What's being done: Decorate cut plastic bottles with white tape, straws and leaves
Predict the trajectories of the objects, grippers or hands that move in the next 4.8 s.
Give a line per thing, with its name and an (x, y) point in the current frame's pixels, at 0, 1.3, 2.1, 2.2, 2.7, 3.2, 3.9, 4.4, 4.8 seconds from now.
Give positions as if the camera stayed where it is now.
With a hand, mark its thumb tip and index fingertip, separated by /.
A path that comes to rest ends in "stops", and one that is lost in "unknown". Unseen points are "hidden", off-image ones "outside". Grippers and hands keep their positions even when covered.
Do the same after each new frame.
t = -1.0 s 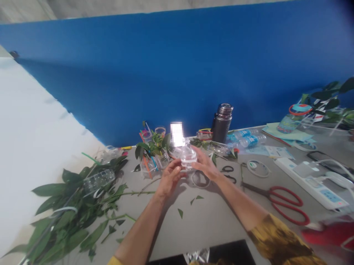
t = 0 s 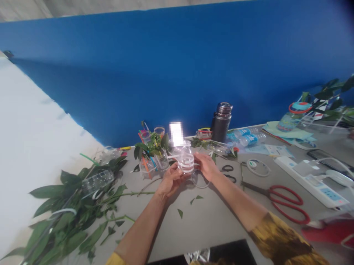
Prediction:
clear cut plastic bottle top: (186, 160) (179, 156) stops
white tape backing strip: (175, 157) (204, 217) hidden hidden hidden hidden hidden hidden hidden
left hand: (184, 171)/(185, 163) (176, 163)/(178, 161) (176, 166)/(178, 160) (178, 167)/(178, 159) (182, 168)/(179, 158) (183, 168)/(182, 158) (182, 167)/(181, 159) (185, 169)/(179, 158) (183, 167)/(180, 159)
right hand: (194, 152)/(193, 155) (200, 219)/(196, 217) (190, 157)/(190, 159) (189, 158)/(189, 158) (190, 160)/(187, 159) (190, 161)/(187, 160) (190, 160)/(187, 162) (193, 161)/(191, 165) (191, 161)/(187, 160)

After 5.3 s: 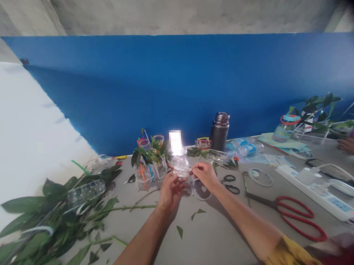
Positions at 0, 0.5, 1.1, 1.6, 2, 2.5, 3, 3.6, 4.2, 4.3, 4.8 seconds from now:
clear cut plastic bottle top: (181, 166) (180, 173) (198, 227) (195, 183) (183, 164) (183, 162) (184, 163) (180, 165) stops
white tape backing strip: (190, 171) (192, 171) (200, 180) (239, 182) hidden hidden hidden hidden hidden hidden hidden
left hand: (178, 174)/(179, 171) (172, 175)/(182, 174) (194, 197)/(195, 218) (182, 173)/(190, 186) (176, 170)/(181, 172) (185, 177)/(176, 166) (184, 176)/(182, 171) (186, 178)/(181, 169) (187, 177)/(178, 170) stops
right hand: (193, 171)/(192, 175) (198, 166)/(196, 169) (207, 156)/(204, 157) (229, 180)/(224, 186) (189, 244)/(190, 249) (184, 175)/(182, 169) (190, 171)/(184, 170) (189, 172)/(189, 173) stops

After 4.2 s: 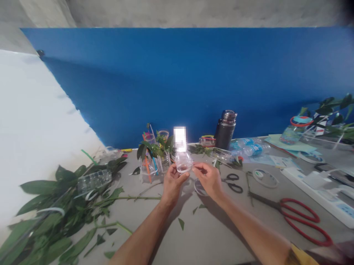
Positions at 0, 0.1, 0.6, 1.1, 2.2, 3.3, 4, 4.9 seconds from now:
clear cut plastic bottle top: (184, 161) (184, 161) (184, 161) (183, 161) (184, 163) (179, 198) (182, 164) (187, 161)
white tape backing strip: hidden hidden (190, 169) (190, 169) (199, 166) (200, 159) hidden outside
left hand: (190, 172)/(182, 165) (190, 173)/(182, 166) (191, 173)/(181, 166) (190, 172)/(180, 166) (180, 171)/(182, 171) (177, 174)/(183, 187) (177, 164)/(184, 169) (181, 169)/(185, 165)
right hand: (194, 168)/(191, 168) (193, 168)/(191, 168) (194, 168)/(191, 169) (195, 169)/(190, 167) (208, 164)/(206, 166) (211, 165)/(210, 167) unknown

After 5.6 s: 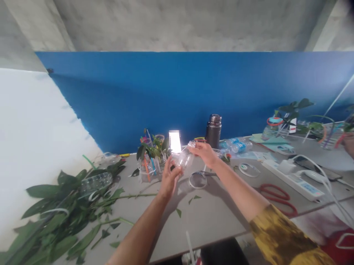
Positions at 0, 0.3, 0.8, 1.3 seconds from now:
clear cut plastic bottle top: (184, 157) (186, 160) (193, 163) (193, 163)
left hand: (182, 166)/(174, 156) (182, 168)/(182, 161) (184, 171)/(187, 167) (188, 174)/(188, 169)
right hand: (187, 148)/(189, 150) (187, 152)/(186, 151) (194, 152)/(189, 151) (195, 152)/(190, 150)

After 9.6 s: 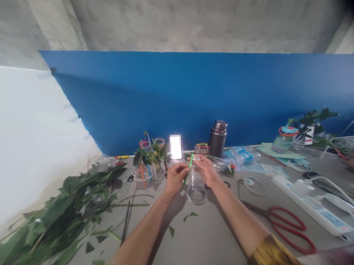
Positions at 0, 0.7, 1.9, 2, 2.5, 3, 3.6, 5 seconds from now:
clear cut plastic bottle top: (196, 175) (196, 174) (201, 168) (201, 168) (202, 170) (201, 172) (196, 167) (191, 169)
green straw: (189, 169) (191, 171) (195, 164) (196, 164) (197, 166) (198, 161) (192, 156) (197, 162)
left hand: (191, 169)/(189, 169) (192, 168)/(190, 173) (195, 174)/(193, 175) (195, 174)/(195, 176) (194, 177)/(197, 179) (207, 184)/(200, 176) (201, 178)/(198, 171) (190, 182)/(196, 172)
right hand: (194, 160)/(193, 158) (196, 161)/(195, 159) (202, 157)/(199, 154) (202, 157)/(199, 154) (202, 158)/(199, 156) (201, 155)/(201, 155) (201, 162)/(195, 158) (198, 171)/(188, 169)

